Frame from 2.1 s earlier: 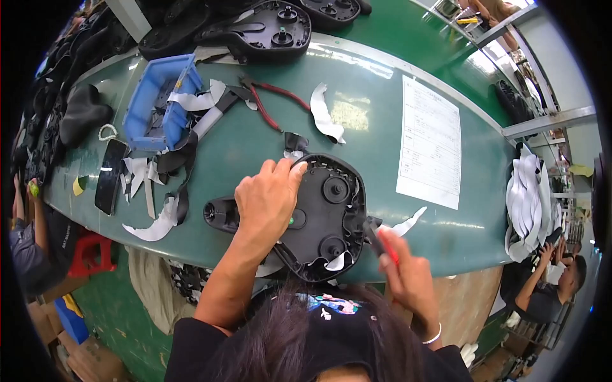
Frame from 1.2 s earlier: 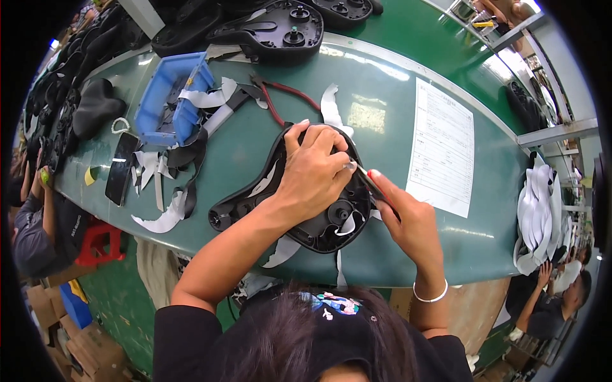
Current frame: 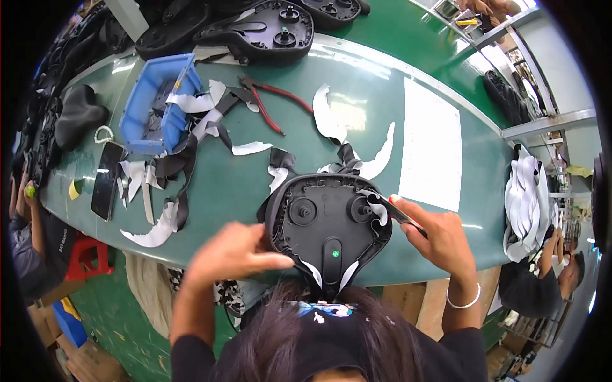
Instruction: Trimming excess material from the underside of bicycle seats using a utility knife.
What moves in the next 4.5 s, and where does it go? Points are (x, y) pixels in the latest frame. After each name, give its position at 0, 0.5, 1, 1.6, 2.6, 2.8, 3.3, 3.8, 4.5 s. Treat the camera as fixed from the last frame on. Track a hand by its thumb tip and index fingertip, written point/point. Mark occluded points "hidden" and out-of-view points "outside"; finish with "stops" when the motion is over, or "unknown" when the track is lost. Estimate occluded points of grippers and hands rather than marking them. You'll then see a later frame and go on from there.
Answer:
red utility knife: (402, 216) (368, 229) (391, 184) (418, 150) (463, 107) (473, 88) (462, 77) (409, 181) (394, 233)
black bicycle seat: (327, 229) (293, 190) (296, 186) outside outside outside outside outside hidden
black bicycle seat: hidden hidden hidden (495, 78) (495, 78) (495, 78) (495, 78) (377, 116) (314, 181)
left hand: (282, 249)/(262, 236) (308, 237)/(276, 192) (310, 253)/(278, 216) (350, 110)/(337, 78) (403, 181)/(403, 170) (398, 164)/(395, 161) (399, 166)/(397, 161) (341, 127)/(322, 118) (335, 222)/(337, 214)
right hand: (407, 227)/(394, 195) (367, 247)/(375, 214) (369, 211)/(392, 175) (409, 150)/(407, 149) (450, 108)/(454, 100) (463, 85)/(469, 80) (456, 77)/(457, 73) (397, 189)/(391, 170) (389, 240)/(392, 216)

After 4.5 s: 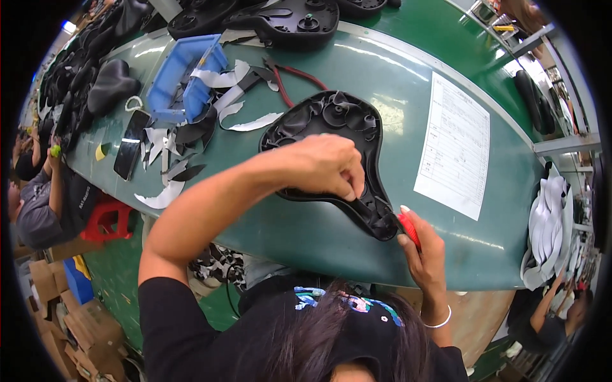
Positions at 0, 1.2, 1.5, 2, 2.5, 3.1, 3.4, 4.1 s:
red utility knife: (405, 225) (394, 214) (404, 196) (391, 183) (376, 251) (398, 159) (388, 197) (377, 179)
black bicycle seat: (330, 158) (331, 151) (323, 193) (311, 176) (297, 205) (305, 197) (304, 200) (321, 174)
black and white trim strip: hidden hidden hidden hidden hidden (364, 173) (361, 183) (343, 104)
left hand: (345, 201)/(349, 194) (304, 165)/(292, 155) (291, 138)/(269, 124) (316, 132)/(312, 128) (266, 172)/(269, 157) (335, 189)/(326, 160) (346, 170)/(333, 176) (327, 97)/(311, 108)
right hand: (400, 232)/(406, 207) (391, 224)/(397, 203) (401, 209)/(409, 188) (402, 200)/(387, 171) (374, 262)/(386, 230) (376, 184)/(391, 146) (399, 211)/(394, 173) (385, 207)/(380, 172)

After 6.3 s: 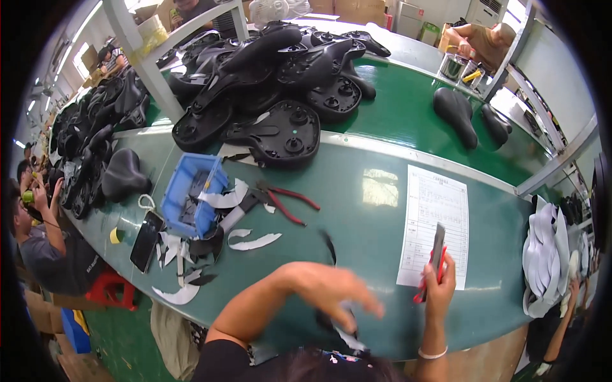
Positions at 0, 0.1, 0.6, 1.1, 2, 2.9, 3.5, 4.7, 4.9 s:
red utility knife: (435, 260) (444, 230) (442, 203) (445, 203) (451, 182) (415, 202) (375, 281) (405, 251) (355, 275)
black bicycle seat: (455, 115) (455, 115) (455, 115) (455, 115) (455, 115) (415, 153) (303, 276) (304, 295) (297, 299)
black bicycle seat: (279, 133) (279, 133) (279, 133) (279, 133) (274, 107) (264, 100) (264, 100) hidden hidden
black bicycle seat: (201, 125) (201, 125) (190, 128) (218, 40) (207, 109) stops
black and white trim strip: (342, 320) (354, 308) stops
black and white trim strip: hidden hidden hidden hidden hidden hidden hidden (381, 263) (339, 276)
left hand: (362, 263)/(370, 243) (360, 216)/(353, 189) (199, 114)/(197, 123) (224, 60)/(213, 64) (301, 137)/(302, 118) (385, 185)/(401, 155) (284, 231)/(291, 229) (271, 278)/(251, 254) (338, 276)/(330, 268)
right hand: (428, 266)/(437, 253) (431, 235)/(439, 225) (433, 206)/(437, 199) (436, 205)/(439, 200) (442, 183)/(446, 176) (403, 220)/(398, 200) (376, 293)/(381, 268) (387, 264)/(400, 240) (343, 295)/(358, 260)

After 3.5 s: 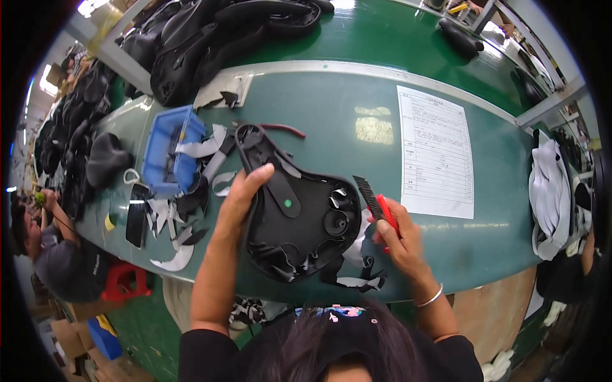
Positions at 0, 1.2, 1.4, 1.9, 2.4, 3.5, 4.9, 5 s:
red utility knife: (377, 210) (405, 173) (351, 202) (356, 227) (356, 230) (381, 234) (415, 225) (415, 222)
black bicycle seat: (295, 212) (300, 235) (294, 241) (294, 239) (292, 227) (326, 261) (288, 24) (288, 24)
black bicycle seat: (180, 67) (180, 67) (180, 67) (180, 67) (180, 67) (180, 67) (165, 89) (172, 90)
black and white trim strip: hidden (377, 194) (331, 212) (266, 185) (250, 193) (252, 218) (303, 186) (303, 186)
left hand: (267, 166)/(277, 165) (262, 222)/(236, 199) (334, 207)/(324, 201) (303, 185)/(312, 199) (192, 164)/(206, 176) (218, 197)/(233, 197) (202, 76)/(179, 65) (181, 103)/(166, 89)
right hand: (379, 224)/(381, 196) (387, 189)/(398, 162) (341, 228)/(352, 185) (369, 252)/(360, 220) (369, 245)/(360, 217) (409, 257)/(389, 233) (415, 227)/(422, 211) (414, 225)/(421, 210)

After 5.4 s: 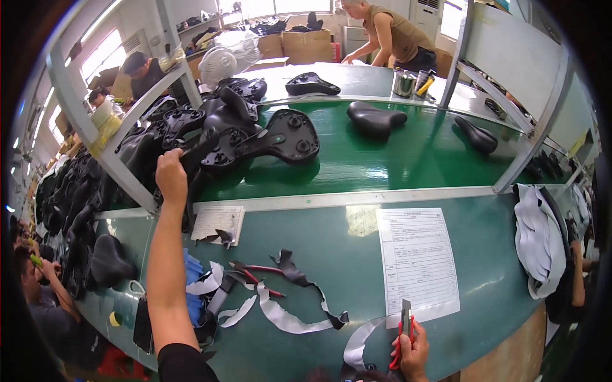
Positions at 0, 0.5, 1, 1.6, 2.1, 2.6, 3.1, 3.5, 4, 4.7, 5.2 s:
red utility knife: (404, 332) (400, 332) (397, 326) (386, 190) (355, 129) (405, 222) (376, 340) (367, 324) (357, 334) (375, 344) (357, 360)
black bicycle seat: (376, 119) (376, 119) (376, 119) (376, 119) (337, 115) (348, 210) (293, 341) (291, 345) (285, 363) (303, 361) (290, 375)
black bicycle seat: (189, 167) (199, 182) stops
black and white trim strip: hidden hidden hidden hidden hidden hidden hidden hidden hidden (313, 339) (275, 354)
left hand: (176, 160)/(179, 149) (340, 343)/(343, 309) outside/(204, 381) (359, 288)/(355, 287) (362, 294)/(361, 293) (337, 271)/(326, 261) (262, 299)/(268, 286) (293, 299)/(288, 292) (273, 332)/(261, 319) (335, 355)/(318, 356) (248, 336)/(265, 344)
right hand: (404, 335)/(410, 320) (398, 335)/(405, 319) (397, 328)/(402, 313) (375, 197)/(379, 190) (346, 125)/(356, 121) (389, 230)/(390, 215) (359, 354)/(365, 331) (375, 333)/(350, 326) (349, 347)/(354, 324) (376, 355)/(377, 331) (369, 375)/(362, 355)

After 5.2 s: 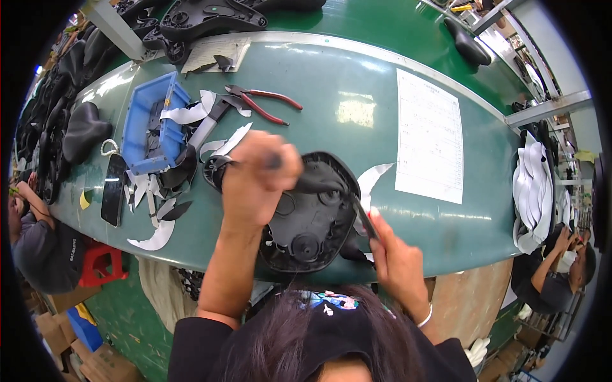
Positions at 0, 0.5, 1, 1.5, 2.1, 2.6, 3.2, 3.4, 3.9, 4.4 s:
red utility knife: (366, 220) (365, 182) (389, 203) (388, 202) (380, 199) (372, 266) (369, 232) (405, 201) (396, 146) (449, 146)
black bicycle seat: (301, 210) (302, 180) (326, 211) (324, 221) (325, 234) (315, 234) (317, 230) (332, 233) (328, 182) outside
black and white trim strip: (287, 172) (292, 114) (157, 192) (355, 136) (364, 157) (187, 152) (125, 153) (205, 256) hidden hidden
left hand: (255, 138)/(274, 156) (271, 80)/(289, 99) (57, 152)/(72, 164) (371, 101)/(360, 132) (373, 148)/(359, 178) (111, 158)/(144, 146) (58, 177)/(82, 164) (176, 293)/(196, 272) (298, 157)/(277, 144) (348, 77)/(346, 78)
right hand: (375, 244)/(375, 212) (383, 201)/(370, 171) (411, 223)/(392, 198) (403, 227)/(390, 197) (402, 227)/(388, 193) (375, 284)/(378, 254) (380, 253)/(375, 224) (385, 228)/(405, 187) (375, 175)/(397, 132) (439, 147)/(445, 137)

